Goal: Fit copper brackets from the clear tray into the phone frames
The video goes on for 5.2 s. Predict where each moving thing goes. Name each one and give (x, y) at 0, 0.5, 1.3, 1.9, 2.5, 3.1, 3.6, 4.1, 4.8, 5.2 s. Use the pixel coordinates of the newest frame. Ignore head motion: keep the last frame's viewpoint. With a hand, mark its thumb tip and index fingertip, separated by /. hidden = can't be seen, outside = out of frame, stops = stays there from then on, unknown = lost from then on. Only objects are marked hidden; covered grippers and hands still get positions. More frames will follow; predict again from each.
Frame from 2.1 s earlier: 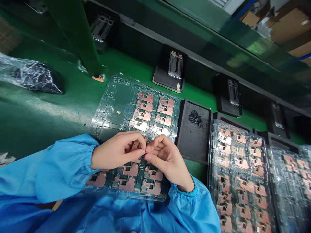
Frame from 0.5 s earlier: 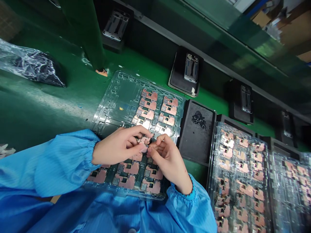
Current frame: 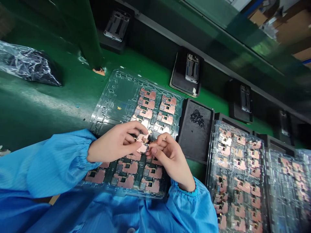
copper bracket: (142, 143) (143, 141) (214, 152) (231, 144) (233, 147) (204, 145) (159, 140) (151, 140) stops
black foam tray with phone frame: (116, 27) (116, 27) (116, 27) (136, 31) (156, 113) (135, 170) (136, 165) stops
left hand: (143, 145)/(147, 135) (145, 141)/(145, 132) (200, 136)/(194, 138) (133, 61)/(130, 53) (135, 154)/(143, 153) (151, 171)/(155, 153) (142, 178)/(155, 177) (141, 177)/(155, 176) (141, 174)/(155, 177) (141, 173)/(156, 176)
right hand: (152, 147)/(159, 145) (152, 142)/(155, 140) (215, 159)/(216, 149) (240, 146)/(231, 137) (247, 154)/(231, 143) (211, 154)/(206, 137) (161, 148)/(160, 140) (154, 149)/(148, 139) stops

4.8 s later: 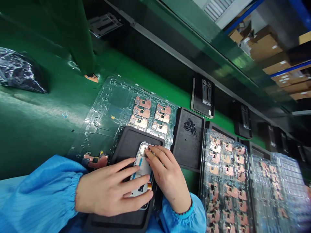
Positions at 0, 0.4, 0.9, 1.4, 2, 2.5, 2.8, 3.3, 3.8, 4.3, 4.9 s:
copper bracket: (147, 151) (148, 150) (152, 152) (152, 153) (185, 77) (187, 74) (189, 72) stops
copper bracket: (95, 161) (95, 161) (95, 161) (95, 161) (95, 161) (95, 161) (95, 161) (98, 156) (137, 155) (135, 156) (132, 154)
black foam tray with phone frame: (130, 178) (130, 178) (130, 178) (127, 180) (163, 97) (174, 88) (182, 81) stops
left hand: (135, 191)/(151, 193) (136, 190)/(151, 193) (139, 173)/(154, 163) (112, 165)/(110, 154) (142, 77)/(141, 70) unknown
right hand: (149, 161)/(144, 150) (148, 164)/(142, 149) (176, 167)/(164, 154) (194, 148)/(192, 145) (189, 139)/(188, 141) (193, 141)/(189, 144) (188, 141)/(185, 142) (167, 159)/(160, 160) (157, 157)/(154, 160) (149, 156)/(150, 160) (144, 155)/(142, 157)

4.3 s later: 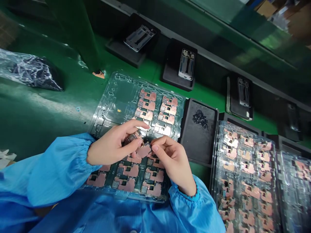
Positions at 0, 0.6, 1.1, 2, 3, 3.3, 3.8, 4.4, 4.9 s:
copper bracket: (139, 146) (137, 145) (136, 147) (134, 155) (134, 153) (135, 150) (135, 150) (135, 150) (134, 153)
left hand: (142, 140)/(148, 128) (140, 142)/(151, 130) (140, 141)/(150, 126) (135, 152)/(152, 136) (138, 148)/(152, 130) (140, 144)/(151, 127) (139, 146)/(152, 128) (138, 146)/(152, 128) (136, 150)/(153, 130)
right hand: (152, 145)/(153, 150) (148, 146)/(146, 147) (148, 146)/(146, 148) (141, 157)/(140, 163) (142, 157)/(141, 160) (148, 152)/(146, 156) (147, 152)/(144, 156) (143, 153)/(143, 157) (143, 156)/(143, 160)

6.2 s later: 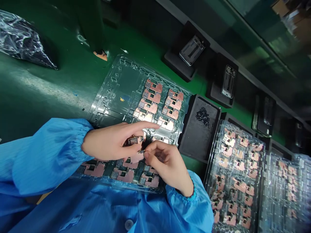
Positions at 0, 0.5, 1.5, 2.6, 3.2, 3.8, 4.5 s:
copper bracket: (136, 148) (141, 145) (248, 140) (222, 131) (165, 119) (159, 118) (162, 118)
black foam tray with phone frame: (188, 51) (188, 51) (210, 61) (140, 148) stops
left hand: (141, 145)/(160, 127) (146, 141)/(158, 123) (190, 69)/(190, 61) (159, 138)/(165, 121) (143, 150)/(159, 154) (148, 152)/(161, 155) (143, 150)/(159, 153)
right hand: (143, 153)/(145, 157) (157, 144)/(149, 150) (269, 149)/(250, 129) (238, 137)/(220, 122) (164, 128)/(163, 116) (158, 126)/(156, 116) (160, 125)/(156, 115)

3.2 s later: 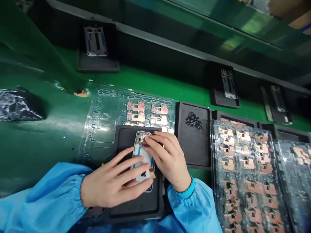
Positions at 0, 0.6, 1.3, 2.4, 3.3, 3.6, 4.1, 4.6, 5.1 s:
copper bracket: (146, 140) (143, 138) (146, 138) hidden (182, 64) stops
copper bracket: (95, 187) (95, 187) (95, 187) (95, 187) (95, 187) (95, 187) (87, 185) (78, 183) (108, 182)
black foam tray with phone frame: (138, 172) (138, 172) (138, 172) hidden (176, 79) stops
black foam tray with phone frame: (97, 47) (97, 47) (97, 47) (97, 47) (129, 55) (128, 58) (139, 146) (134, 140) (134, 140)
right hand: (148, 149)/(142, 140) (144, 146)/(140, 137) (147, 145)/(141, 136) (195, 132)/(190, 130) (197, 128)/(191, 131) (196, 131)/(192, 129) (195, 145)/(192, 144) (157, 170)/(159, 163) (139, 178)/(136, 178)

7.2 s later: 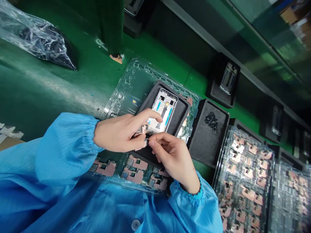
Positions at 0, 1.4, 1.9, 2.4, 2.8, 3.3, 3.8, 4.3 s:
copper bracket: (143, 134) (141, 144) (148, 132) (155, 138) (151, 137) (155, 140) (206, 131) (221, 110)
left hand: (142, 135)/(159, 122) (142, 141)/(162, 127) (146, 141)/(164, 119) (153, 141)/(161, 134) (153, 130)/(156, 125) (160, 137)/(162, 129) (177, 119)/(179, 105) (165, 118)/(172, 109)
right hand: (149, 140)/(148, 143) (149, 150)/(147, 154) unknown

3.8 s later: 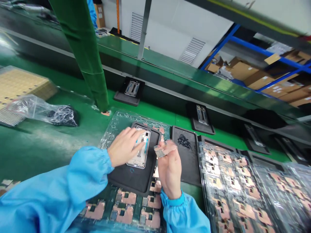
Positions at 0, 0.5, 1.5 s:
copper bracket: (164, 149) (166, 133) (141, 132)
left hand: (146, 145)/(147, 135) (140, 146)/(144, 139) (130, 156)/(137, 150)
right hand: (173, 149)/(167, 142) (172, 131)/(168, 127) (142, 133)/(138, 129)

